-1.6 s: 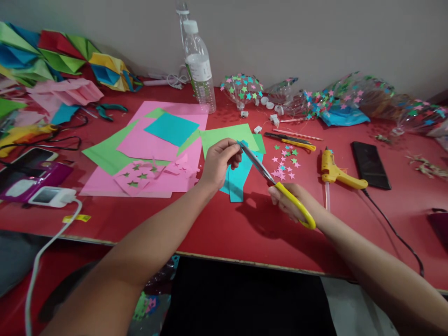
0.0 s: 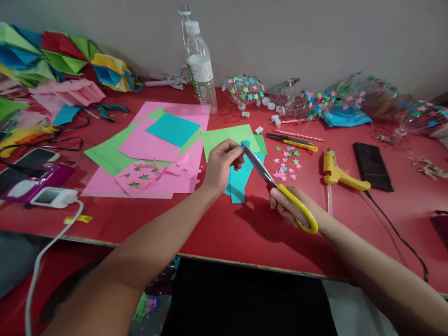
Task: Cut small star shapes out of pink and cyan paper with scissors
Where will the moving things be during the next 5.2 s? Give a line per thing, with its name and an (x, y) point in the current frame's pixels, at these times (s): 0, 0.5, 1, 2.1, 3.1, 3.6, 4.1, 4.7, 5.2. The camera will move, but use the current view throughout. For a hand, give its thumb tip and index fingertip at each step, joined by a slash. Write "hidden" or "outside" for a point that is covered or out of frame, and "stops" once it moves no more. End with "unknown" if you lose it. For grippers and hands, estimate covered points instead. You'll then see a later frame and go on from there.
yellow-handled scissors: (279, 187) (278, 187) (277, 187) (312, 156) (307, 160) (306, 161) (306, 161) (290, 174) (289, 174)
narrow cyan paper strip: (238, 182) (238, 182) (238, 182) (238, 182) (238, 182) (238, 182) (249, 173) (268, 190) (293, 212)
left hand: (242, 149)/(239, 156) (243, 149)/(240, 156) (243, 151)/(240, 157) (274, 177)/(273, 180) (242, 178)/(247, 165) (244, 181)/(241, 170) (237, 177)/(244, 172) (266, 195)/(283, 190) (270, 200)/(280, 190)
right hand: (265, 188)/(275, 206) (265, 188)/(274, 209) (263, 189)/(275, 207) (299, 157)/(295, 171) (293, 162)/(292, 175) (291, 163)/(294, 177) (290, 162)/(296, 177) (272, 178)/(283, 193) (269, 182)/(286, 197)

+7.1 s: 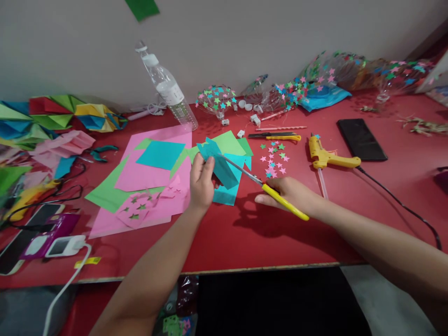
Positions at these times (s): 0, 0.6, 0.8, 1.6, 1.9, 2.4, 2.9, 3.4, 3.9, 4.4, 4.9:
narrow cyan paper strip: (222, 166) (216, 167) (219, 169) (223, 170) (224, 171) (224, 171) (225, 170) (224, 170) (233, 158) stops
left hand: (213, 157)/(212, 166) (213, 157)/(213, 165) (217, 158)/(217, 166) (217, 160)/(219, 166) (218, 160)/(219, 166) (218, 159)/(219, 166) (218, 159)/(220, 165) (213, 156)/(209, 167) (218, 159)/(219, 168) (221, 158)/(221, 168) (224, 159)/(221, 169)
right hand: (251, 202)/(275, 201) (252, 199)/(274, 205) (253, 201)/(276, 205) (251, 200)/(267, 210) (249, 199)/(268, 209) (248, 199)/(269, 207) (249, 199)/(268, 207) (250, 196)/(268, 206) (249, 198)/(264, 208) stops

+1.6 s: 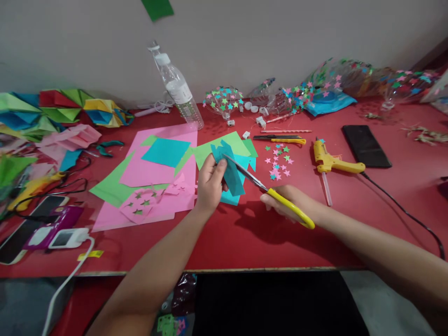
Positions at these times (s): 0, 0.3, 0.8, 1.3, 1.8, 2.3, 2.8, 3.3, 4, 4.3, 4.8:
narrow cyan paper strip: (230, 170) (231, 170) (231, 170) (232, 170) (231, 170) (240, 158) (241, 157) (243, 158) (223, 168) stops
left hand: (225, 159)/(226, 166) (226, 159)/(226, 165) (226, 159)/(226, 165) (226, 159)/(227, 164) (221, 155)/(216, 166) (227, 158)/(226, 168) (229, 158)/(227, 167) (232, 159)/(228, 169) (218, 155)/(213, 160) (218, 152)/(214, 154) (221, 153)/(218, 154)

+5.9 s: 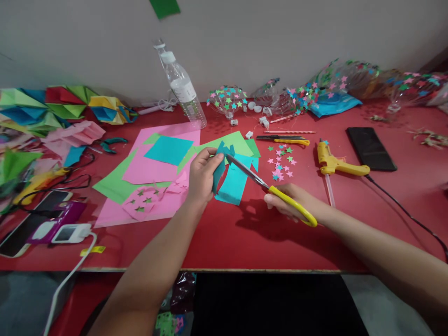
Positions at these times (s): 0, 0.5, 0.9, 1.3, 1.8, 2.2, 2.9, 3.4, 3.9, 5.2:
narrow cyan paper strip: (220, 166) (219, 167) (220, 167) (221, 167) (223, 161) (223, 159) (222, 162) (223, 162) (224, 163) (237, 164)
left hand: (224, 154)/(221, 155) (224, 155)/(222, 155) (225, 155)/(222, 155) (225, 155)/(222, 155) (230, 157)/(231, 161) (228, 156)/(228, 165) (230, 159)/(230, 167) (231, 159)/(228, 168) (232, 160)/(228, 170) (238, 160)/(241, 166)
right hand: (259, 199)/(273, 209) (260, 200)/(273, 211) (258, 198)/(274, 209) (257, 197)/(276, 206) (260, 192)/(277, 201) (263, 193)/(279, 202) (264, 195)/(280, 202) (263, 193)/(280, 202) (262, 193)/(282, 202) (258, 193)/(270, 208)

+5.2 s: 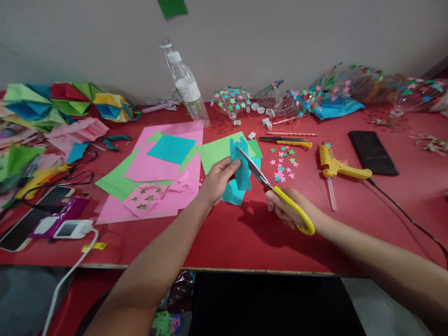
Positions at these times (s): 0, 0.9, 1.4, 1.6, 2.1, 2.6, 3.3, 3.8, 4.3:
narrow cyan paper strip: (241, 164) (241, 166) (231, 163) (229, 164) stops
left hand: (242, 160)/(244, 166) (244, 162)/(244, 167) (237, 158)/(237, 163) (234, 156)/(235, 163) (232, 158)/(233, 165) stops
right hand: (261, 194)/(272, 210) (261, 191)/(276, 207) (261, 191)/(278, 203) (263, 191)/(278, 204) (266, 193)/(281, 204) stops

